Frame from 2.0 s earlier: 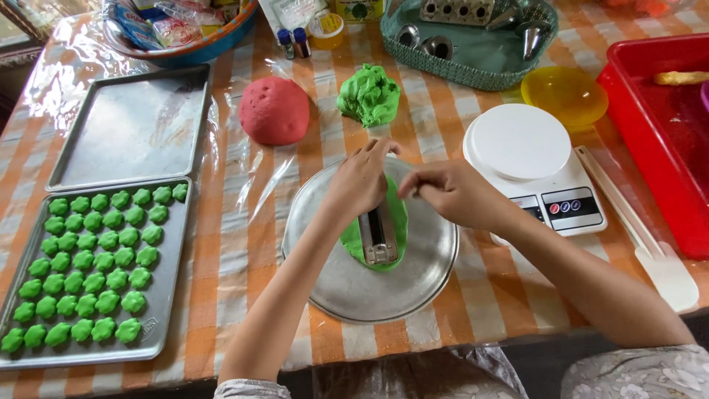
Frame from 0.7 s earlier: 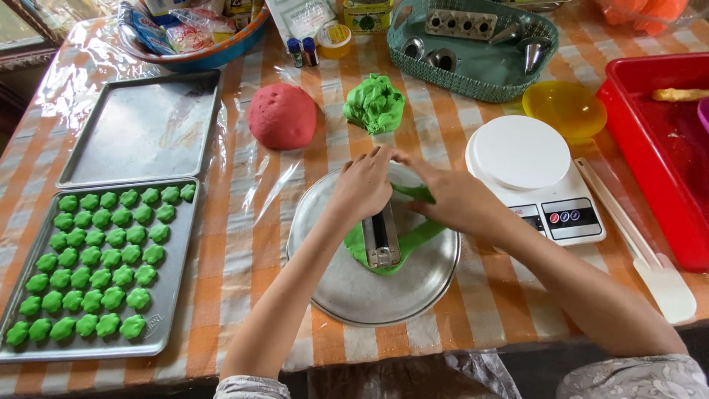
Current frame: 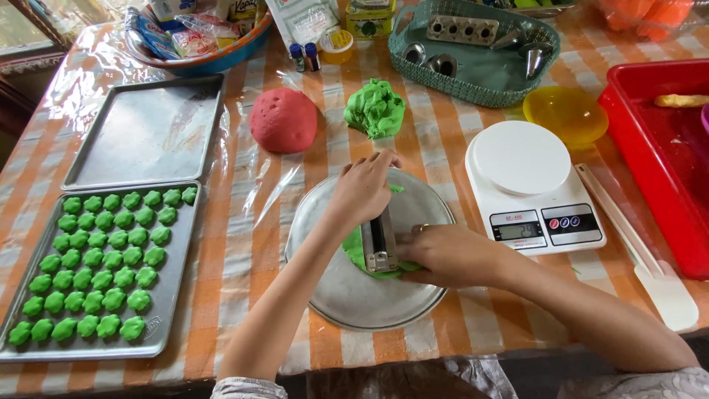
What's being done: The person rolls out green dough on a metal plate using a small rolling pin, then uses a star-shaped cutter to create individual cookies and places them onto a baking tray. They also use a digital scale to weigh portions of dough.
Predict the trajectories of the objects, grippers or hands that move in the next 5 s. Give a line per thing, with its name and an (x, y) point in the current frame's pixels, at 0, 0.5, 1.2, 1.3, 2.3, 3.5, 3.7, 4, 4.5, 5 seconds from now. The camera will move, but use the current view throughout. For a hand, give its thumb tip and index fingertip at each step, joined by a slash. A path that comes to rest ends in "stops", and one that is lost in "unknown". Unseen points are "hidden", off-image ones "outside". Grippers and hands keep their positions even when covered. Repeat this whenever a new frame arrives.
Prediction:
metal cookie cutter with black handle: (378, 235) (378, 233) (377, 233) (377, 232) (379, 230) (367, 215) (367, 216) (369, 215) (376, 213) (376, 216)
green dough scrap: (408, 266) (503, 156) (377, 115) (379, 113) hidden hidden hidden hidden hidden hidden
green dough scrap: (354, 247) (354, 247) (354, 247) (354, 247) (354, 247) (354, 247) (344, 233) (344, 232) (353, 239) (345, 318)
left hand: (375, 182)/(396, 168) (375, 182)/(398, 174) (376, 182)/(395, 173) (376, 182)/(395, 173) (381, 174)/(390, 161) (341, 188)/(362, 180) (345, 191)/(354, 182) (332, 200)/(318, 197) (356, 226)/(349, 193) (319, 337)/(332, 337)
right hand: (407, 285)/(415, 268) (533, 143)/(517, 154) (389, 114)/(394, 120) (386, 122)/(388, 121) (403, 166)/(405, 170) (372, 243)/(362, 226) (372, 242)/(363, 226) (372, 242)/(363, 223) stops

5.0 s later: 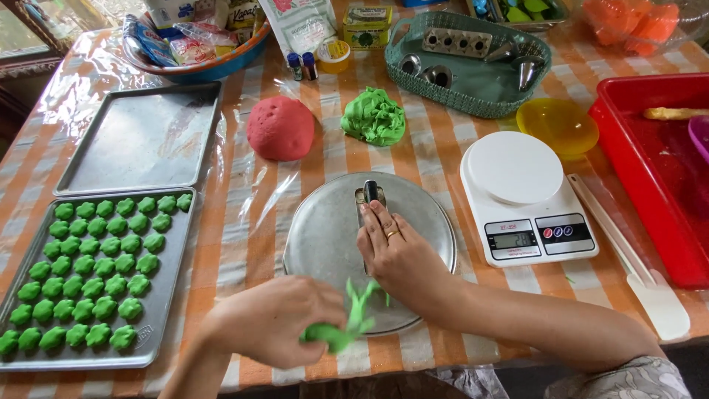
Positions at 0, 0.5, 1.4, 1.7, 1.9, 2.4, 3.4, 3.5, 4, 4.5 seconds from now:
metal cookie cutter with black handle: (372, 222) (372, 221) (375, 225) (377, 228) (379, 228) (377, 227) (418, 193) stops
green dough scrap: (341, 325) (301, 87) hidden hidden hidden hidden hidden hidden hidden hidden
green flower-shaped cookie: hidden hidden hidden hidden hidden hidden (398, 213) (396, 213) (388, 226) (166, 222)
left hand: (314, 344)/(328, 344) (298, 90)/(319, 62) (366, 150)/(380, 131) (360, 167)/(369, 161) (362, 175)/(369, 171) (357, 175)/(364, 178) (371, 181)/(379, 173) (373, 193)/(384, 178) (379, 224)/(386, 192) (167, 227)/(174, 215)
right hand: (370, 245)/(365, 228) (375, 244)/(366, 227) (412, 226)/(369, 217) (380, 213)/(355, 198) (371, 218)/(350, 208) (368, 214)/(351, 207) (406, 162)/(389, 154) (404, 164)/(387, 157) (402, 171)/(385, 158) (409, 167)/(389, 158)

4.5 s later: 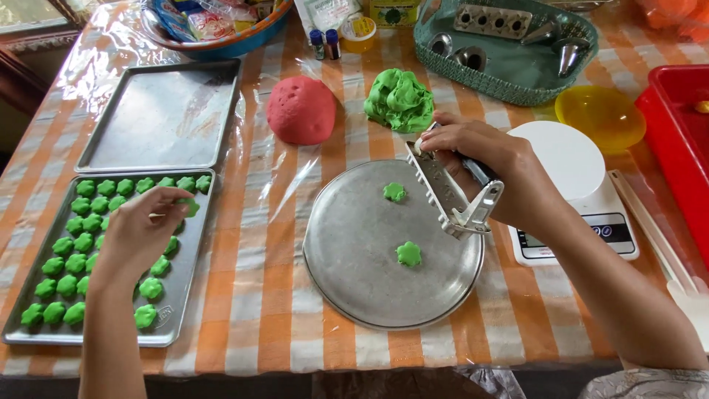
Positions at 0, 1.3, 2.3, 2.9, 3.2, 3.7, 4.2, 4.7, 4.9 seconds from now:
metal cookie cutter with black handle: (454, 188) (444, 203) (454, 203) (459, 203) (460, 204) (456, 206) (447, 210) stops
green flower-shaped cookie: (188, 206) (203, 201) stops
green flower-shaped cookie: (394, 192) (394, 192) (402, 193) (396, 194) (394, 188) (213, 193) (191, 221) (196, 225) (197, 224)
left hand: (188, 211)/(196, 198) (182, 191)/(196, 192) (393, 189)/(398, 190) (381, 188)/(400, 193) (391, 181)/(398, 186) (208, 191)/(215, 187) (178, 212)/(195, 216) (179, 209)/(192, 207) (190, 223)/(198, 220)
right hand: (446, 158)/(425, 148) (432, 183)/(412, 173) (439, 189)/(422, 169) (441, 190)/(424, 171) (444, 191)/(426, 170) (442, 185)/(423, 172) (432, 188)/(413, 177) stops

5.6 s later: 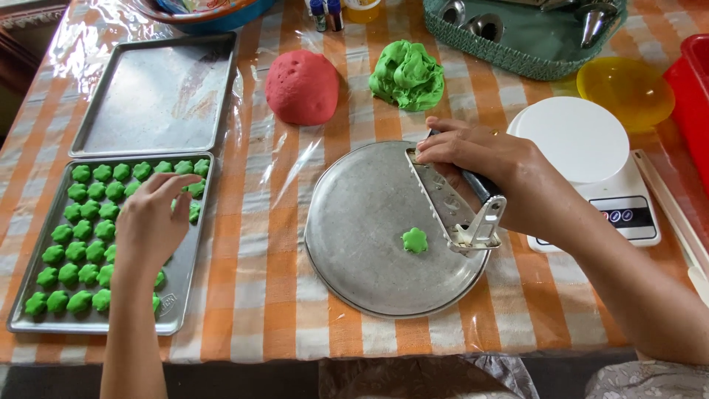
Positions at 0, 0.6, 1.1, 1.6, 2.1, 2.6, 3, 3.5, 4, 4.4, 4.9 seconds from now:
metal cookie cutter with black handle: (456, 199) (464, 203) (469, 204) (462, 204) (461, 207) (455, 210) (448, 196) (442, 179) stops
green flower-shaped cookie: (414, 239) (420, 251) (374, 230) (183, 235) stops
green flower-shaped cookie: hidden hidden hidden hidden hidden hidden (467, 247) (459, 228) hidden hidden hidden
left hand: (191, 196)/(205, 184) (411, 246)/(432, 244) (367, 233)/(373, 231) (171, 235)/(180, 226) (180, 229)/(186, 224) (276, 196)/(286, 167) (414, 186)/(434, 160) (426, 211)/(448, 204) (416, 209)/(443, 201) (424, 226)/(444, 216) (421, 225)/(441, 217)
right hand: (441, 175)/(421, 166) (450, 180)/(430, 168) (453, 183)/(434, 164) (449, 179)/(425, 170) (447, 182)/(422, 172) (441, 181)/(419, 173) (436, 199)/(414, 164) (431, 175)/(418, 167) (431, 185)/(421, 177) stops

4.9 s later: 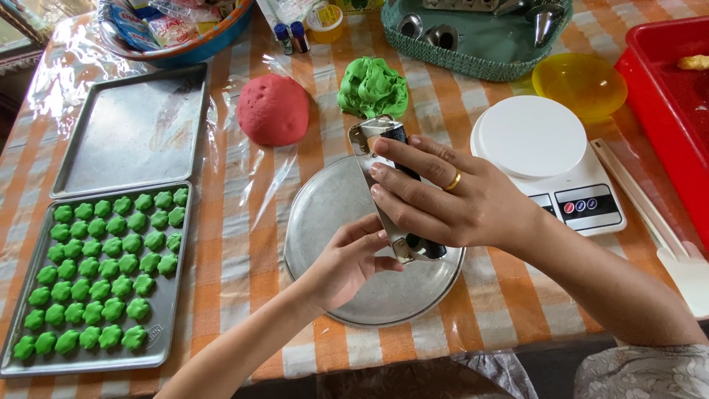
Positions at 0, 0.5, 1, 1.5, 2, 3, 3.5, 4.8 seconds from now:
metal cookie cutter with black handle: (397, 191) (398, 192) (412, 192) (414, 185) (420, 228) (413, 234) (406, 234) (448, 101)
green flower-shaped cookie: hidden hidden (392, 252) (368, 247) (332, 237) (164, 291) stops
left hand: (390, 234)/(410, 224) (386, 238)/(404, 231) (385, 246)/(393, 238) (368, 252)/(377, 230) (325, 249)/(332, 230) (155, 290)/(161, 279) (342, 132)/(342, 134) (359, 107)/(366, 97)
right hand: (386, 199)/(378, 191) (388, 197)/(378, 192) (397, 200)/(388, 183) (403, 181)/(390, 173) (414, 208)/(379, 219) (425, 210)/(375, 220) (401, 230)/(389, 219) (454, 113)/(450, 114)

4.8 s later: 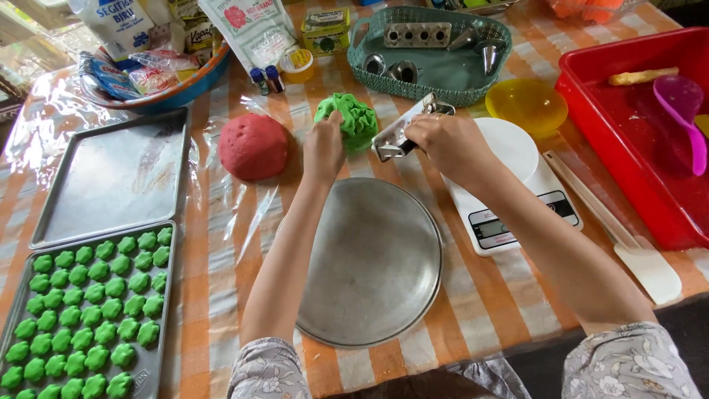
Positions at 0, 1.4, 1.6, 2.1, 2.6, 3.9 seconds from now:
white plastic spatula: (618, 235) (618, 235) (618, 235) (600, 203) (393, 59) (311, 34)
metal knife: hidden (662, 176) (597, 133) stops
left hand: (333, 139)/(339, 129) (334, 151)/(337, 132) (351, 157)/(332, 138) (332, 155)/(331, 136) (360, 144)/(343, 139) (350, 153)/(331, 142)
right hand: (419, 138)/(416, 140) (660, 149)/(652, 128) (607, 199)/(610, 181) (622, 232)/(627, 222) (397, 24)/(383, 59) (307, 39)/(304, 77)

